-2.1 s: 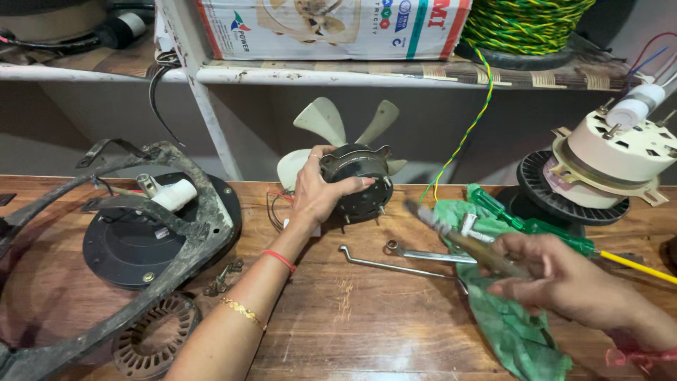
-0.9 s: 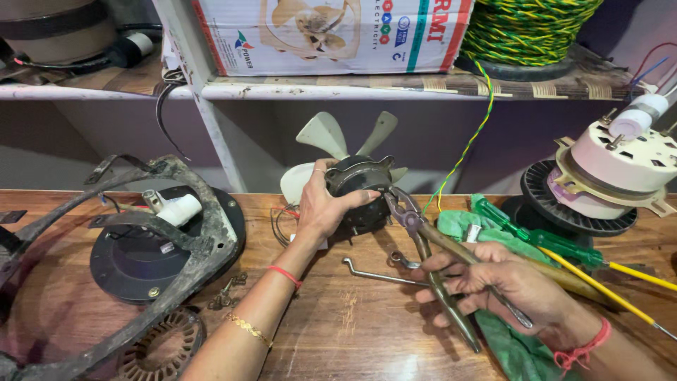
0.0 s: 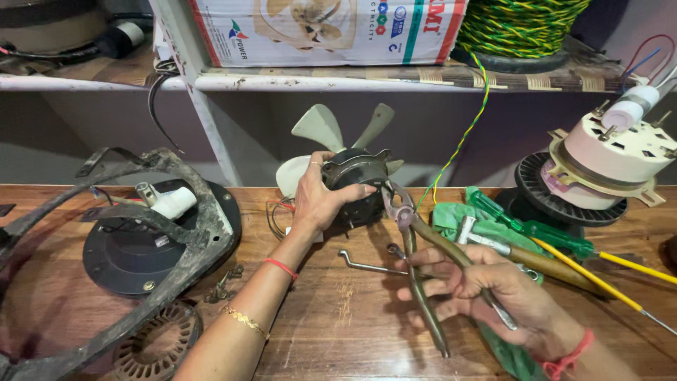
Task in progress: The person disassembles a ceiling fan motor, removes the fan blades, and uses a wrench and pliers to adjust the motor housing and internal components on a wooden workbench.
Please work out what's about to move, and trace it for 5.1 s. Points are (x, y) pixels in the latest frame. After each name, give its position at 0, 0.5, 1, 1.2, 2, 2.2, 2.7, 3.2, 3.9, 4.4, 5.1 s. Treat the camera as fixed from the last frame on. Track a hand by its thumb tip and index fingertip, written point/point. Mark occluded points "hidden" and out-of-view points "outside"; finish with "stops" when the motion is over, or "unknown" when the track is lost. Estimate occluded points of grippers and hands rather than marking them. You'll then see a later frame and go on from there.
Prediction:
pliers with brown handles: (428, 252) (442, 240) (434, 243) (423, 247) (438, 237) (443, 234) (420, 250) (433, 246) (442, 237) (411, 252) (431, 239)
right hand: (461, 282)/(413, 256) (469, 279)/(437, 254) (462, 273)/(426, 249) (454, 271)/(415, 251) (472, 283)/(443, 262) (479, 274)/(453, 258) (449, 276)/(409, 253) (467, 289)/(425, 254) (463, 265)/(446, 254) (441, 285)/(394, 252) (457, 277)/(427, 260)

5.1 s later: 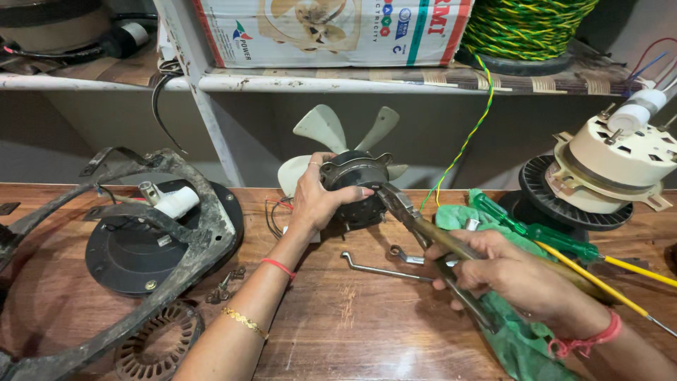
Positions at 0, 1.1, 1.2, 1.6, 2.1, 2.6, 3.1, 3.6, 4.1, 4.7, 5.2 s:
pliers with brown handles: (432, 240) (410, 254) (413, 256) (436, 251) (445, 230) (445, 224) (432, 250) (409, 245) (395, 246) (406, 259) (428, 255)
left hand: (364, 194)/(335, 160) (362, 194)/(334, 161) (361, 202)/(335, 159) (361, 226)/(335, 159) (367, 217)/(334, 162) (366, 216)/(333, 163) (362, 215)/(330, 163) (357, 214)/(330, 164) (354, 212)/(330, 166) (361, 212)/(325, 165) (366, 215)/(328, 164)
right hand: (458, 278)/(428, 261) (437, 282)/(392, 253) (447, 290)/(399, 259) (465, 282)/(429, 259) (469, 258)/(438, 241) (473, 243)/(446, 233) (473, 288)/(441, 271) (449, 277)/(414, 259) (426, 271)/(401, 259) (440, 296)/(406, 278) (448, 292)/(443, 257)

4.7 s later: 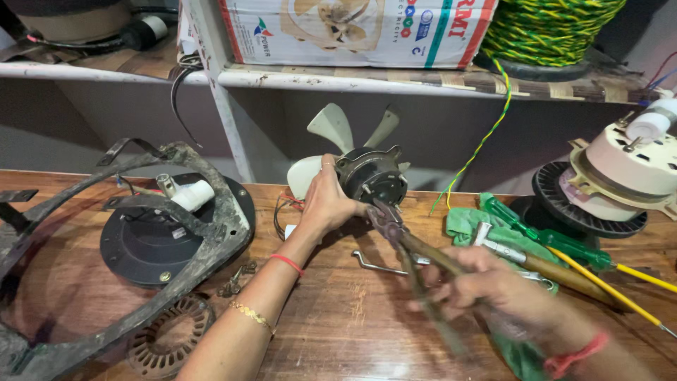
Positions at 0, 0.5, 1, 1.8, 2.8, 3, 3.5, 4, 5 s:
pliers with brown handles: (421, 259) (440, 256) (448, 261) stops
right hand: (454, 298)/(419, 278) (459, 295)/(455, 260) (400, 193)/(413, 177) (395, 179)/(411, 187) (403, 189)/(409, 185) (397, 179)/(409, 184) (402, 186)/(408, 183) (390, 182)/(407, 175) (366, 195)/(375, 194)

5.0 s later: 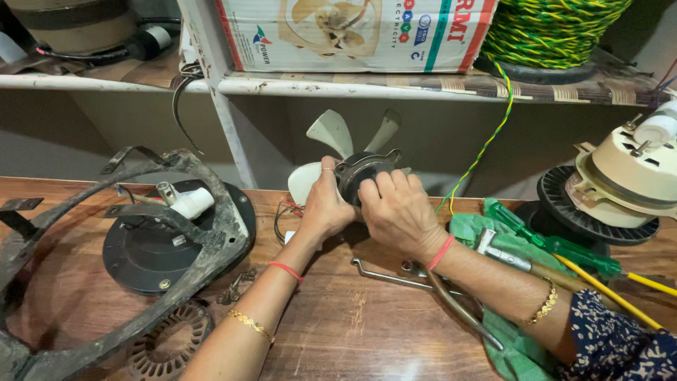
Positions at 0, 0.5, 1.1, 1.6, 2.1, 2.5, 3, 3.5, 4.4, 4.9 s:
right hand: (366, 200)/(375, 199) (362, 197)/(377, 198) (360, 194)/(373, 198) (377, 189)/(394, 193) (369, 233)/(375, 223) (373, 234)/(374, 220) (372, 236)/(371, 220) (374, 236)/(378, 219) (377, 236)/(375, 218) (374, 231)/(378, 224)

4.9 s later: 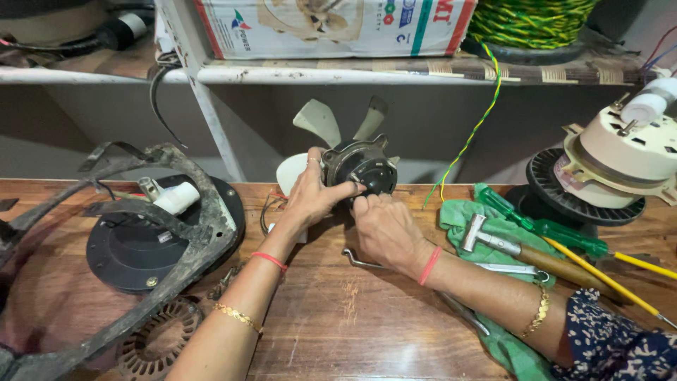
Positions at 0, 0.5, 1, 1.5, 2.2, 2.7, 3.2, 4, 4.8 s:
left hand: (361, 190)/(327, 156) (357, 190)/(339, 165) (353, 190)/(343, 164) (356, 187)/(350, 173) (375, 205)/(323, 139) (366, 204)/(332, 159) stops
right hand: (363, 219)/(366, 212) (387, 202)/(398, 199) (387, 196)/(402, 201) (389, 202)/(404, 202) (386, 203)/(400, 201) (386, 208)/(396, 201) (386, 204)/(401, 202) (388, 208)/(397, 198) (388, 206)/(397, 205)

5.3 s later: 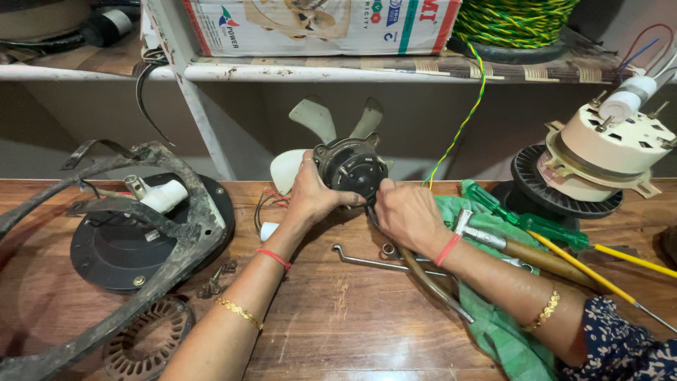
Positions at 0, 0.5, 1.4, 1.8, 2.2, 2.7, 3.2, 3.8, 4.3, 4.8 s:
pliers with brown handles: (414, 260) (417, 250) (445, 232) (441, 232) (440, 233) (437, 234) (452, 239) (456, 223) (450, 222) (446, 221)
right hand: (379, 197)/(390, 198) (419, 293)/(431, 257) (463, 267)/(460, 235) (457, 269)/(457, 242) (455, 267)/(459, 241) (442, 274)/(451, 255) (455, 263)/(436, 264) (469, 255)/(466, 219) (462, 250)/(459, 208) (466, 252)/(460, 211)

